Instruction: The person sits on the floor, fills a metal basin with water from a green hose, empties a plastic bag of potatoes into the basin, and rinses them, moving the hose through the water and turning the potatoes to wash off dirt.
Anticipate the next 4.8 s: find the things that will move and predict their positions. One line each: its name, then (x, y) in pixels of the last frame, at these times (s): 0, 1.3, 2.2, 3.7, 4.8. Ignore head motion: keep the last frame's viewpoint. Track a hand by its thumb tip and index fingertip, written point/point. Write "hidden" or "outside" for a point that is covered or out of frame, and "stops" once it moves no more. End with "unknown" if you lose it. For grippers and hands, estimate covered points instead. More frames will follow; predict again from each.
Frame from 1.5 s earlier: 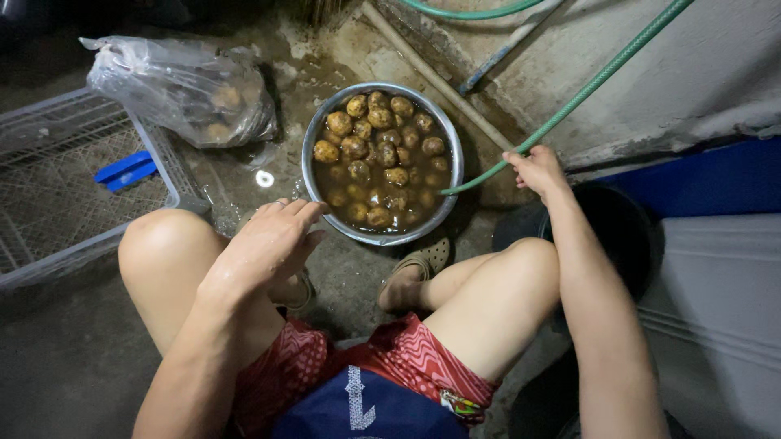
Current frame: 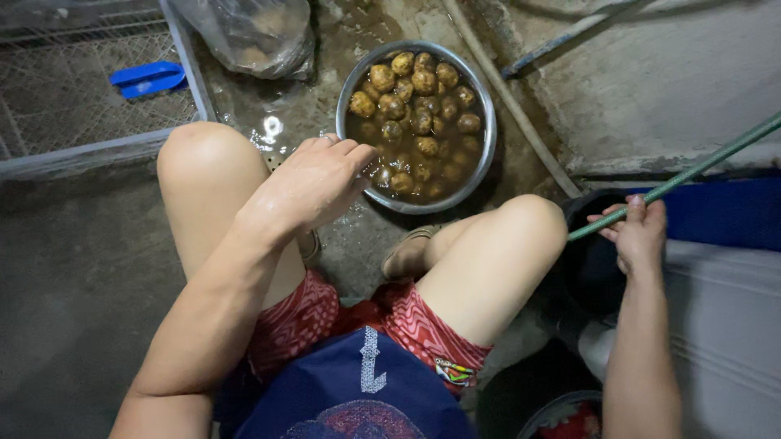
green garden hose: (677, 180) (502, 126) (511, 117) (568, 145) (562, 148)
left hand: (366, 184)/(369, 158) (339, 182)/(342, 149) (341, 178)/(346, 147) (357, 183)/(362, 151) (363, 184)/(369, 150)
right hand: (634, 197)/(627, 199) (442, 162)/(445, 162) (430, 171)/(434, 171) (507, 194)/(515, 199) (514, 193)/(521, 198)

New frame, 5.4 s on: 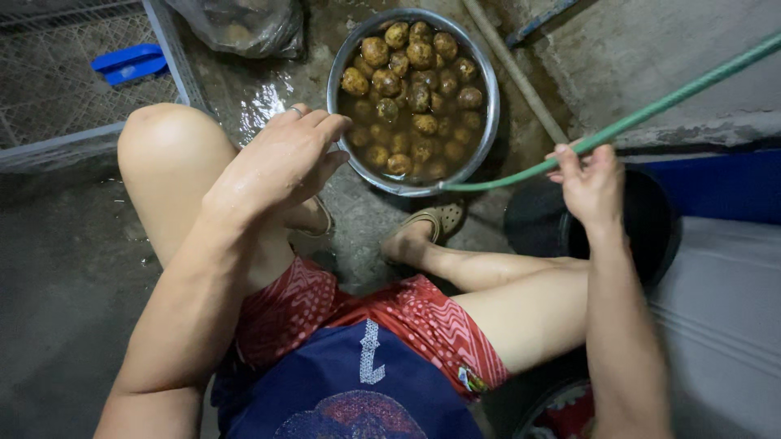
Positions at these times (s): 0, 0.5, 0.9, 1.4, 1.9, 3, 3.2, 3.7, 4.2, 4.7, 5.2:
green garden hose: (635, 119) (615, 79) (614, 15) (670, 59) (626, 184) (638, 204) (641, 202) (644, 202) (648, 203) stops
left hand: (342, 162)/(345, 126) (336, 156)/(339, 121) (422, 169)/(426, 147) (462, 126)/(471, 131) (476, 162)/(478, 168) (487, 171)/(479, 169) stops
right hand: (561, 147)/(565, 148) (549, 115)/(559, 117) (509, 103)/(516, 109) (568, 116)/(562, 104) outside outside outside outside outside outside outside

